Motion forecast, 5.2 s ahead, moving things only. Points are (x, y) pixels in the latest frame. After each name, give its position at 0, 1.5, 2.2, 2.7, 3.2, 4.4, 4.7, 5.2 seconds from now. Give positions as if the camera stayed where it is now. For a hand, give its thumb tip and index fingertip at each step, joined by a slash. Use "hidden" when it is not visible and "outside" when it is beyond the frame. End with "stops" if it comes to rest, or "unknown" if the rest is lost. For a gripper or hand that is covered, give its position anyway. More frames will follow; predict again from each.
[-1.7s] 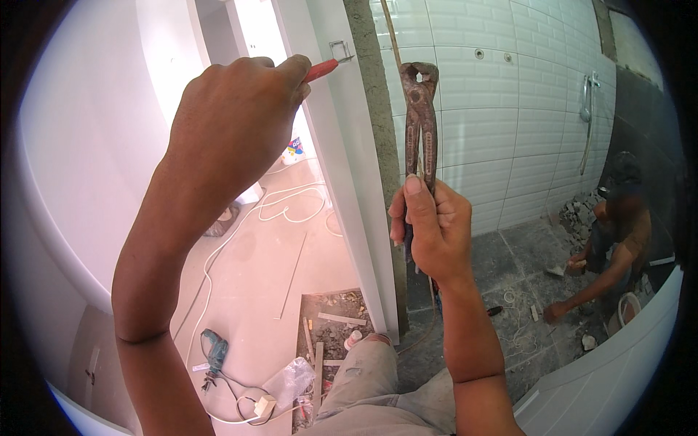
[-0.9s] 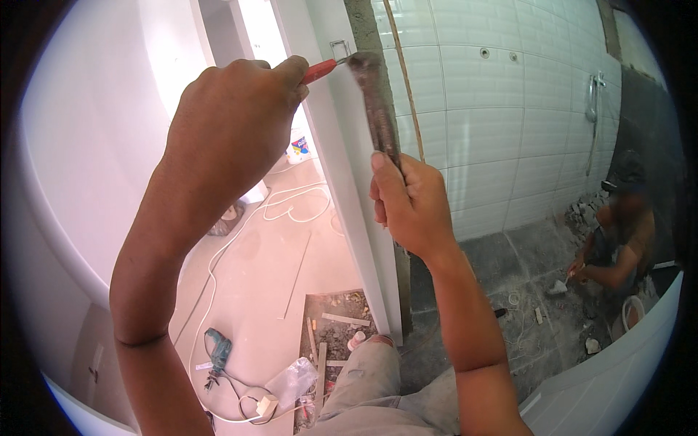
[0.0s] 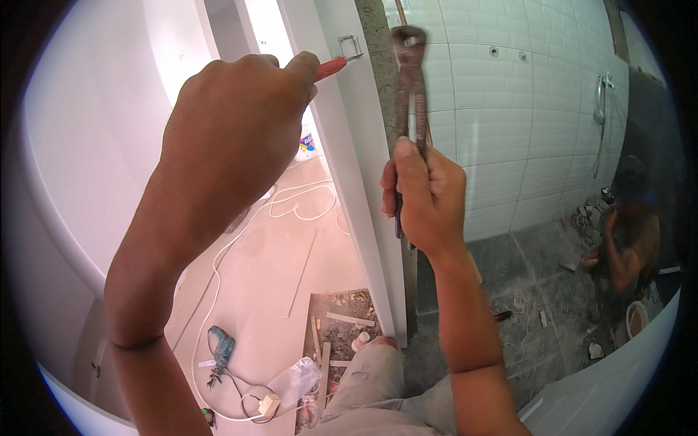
red utility knife: (329, 69) (330, 67) (326, 67) (333, 67) (334, 67) (344, 193) (306, 241) (340, 362)
rusty metal pincers: (411, 120) (427, 123) (382, 130) (416, 129) (400, 130) (468, 275) (449, 304) (500, 272)
left hand: (289, 94)/(289, 79) (292, 87)/(291, 70) (293, 86)/(291, 67) (294, 86)/(291, 64) (293, 86)/(293, 63) (318, 225)/(332, 185) (302, 269)/(286, 231) (358, 357)/(351, 359)
right hand: (398, 137)/(390, 181) (412, 126)/(395, 177) (386, 131)/(377, 185) (399, 130)/(383, 185) (386, 132)/(385, 184) (467, 268)/(452, 293) (449, 306)/(444, 325) (495, 293)/(491, 309)

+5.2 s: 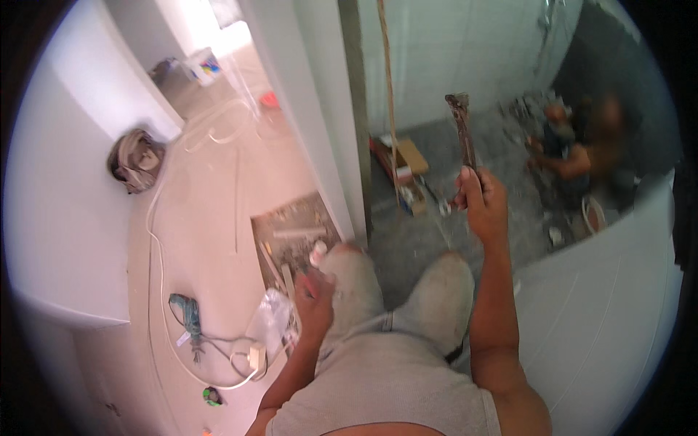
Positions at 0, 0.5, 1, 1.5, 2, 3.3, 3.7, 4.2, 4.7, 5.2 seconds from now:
red utility knife: (310, 288) (234, 184) (293, 165) (305, 164) (274, 144) hidden (243, 74) (328, 245) (349, 263) (344, 262)
rusty metal pincers: (467, 153) (454, 303) hidden hidden hidden hidden hidden hidden hidden hidden
screwdriver with black and orange handle: (456, 203) (456, 203) (456, 203) (456, 203) (456, 203) (461, 169) hidden hidden hidden hidden
left hand: (327, 276)/(320, 281) (279, 174)/(257, 189) (332, 154)/(301, 159) (345, 157)/(308, 162) (319, 124)/(278, 135) (145, 73)/(106, 62) (295, 50)/(256, 73) (349, 238)/(333, 247) (365, 266)/(351, 276) (360, 262)/(349, 273)
right hand: (467, 176)/(463, 194) (452, 308)/(455, 313) (416, 44)/(417, 16) outside (442, 15)/outside (456, 169)/(460, 164) unknown

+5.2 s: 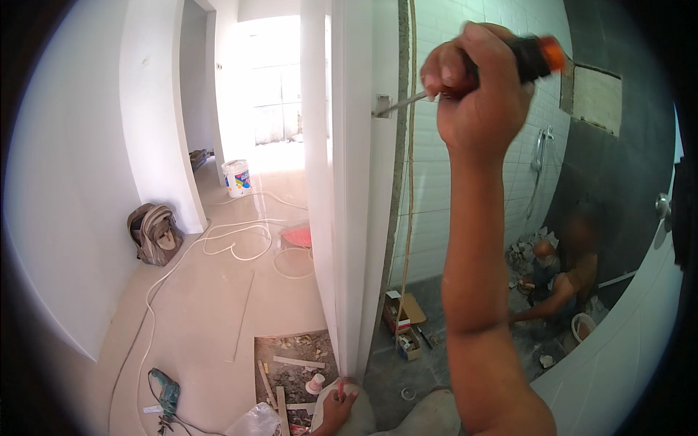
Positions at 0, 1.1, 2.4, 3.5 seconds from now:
red utility knife: (341, 391) (312, 395) (437, 317) (473, 165)
left hand: (357, 393)/(344, 401) (321, 401)/(318, 399) (367, 181)/(356, 124) (386, 207)/(334, 150)
right hand: (476, 41)/(466, 57) (466, 374)/(470, 378) (435, 326)/(435, 304) (427, 108)/(442, 121)

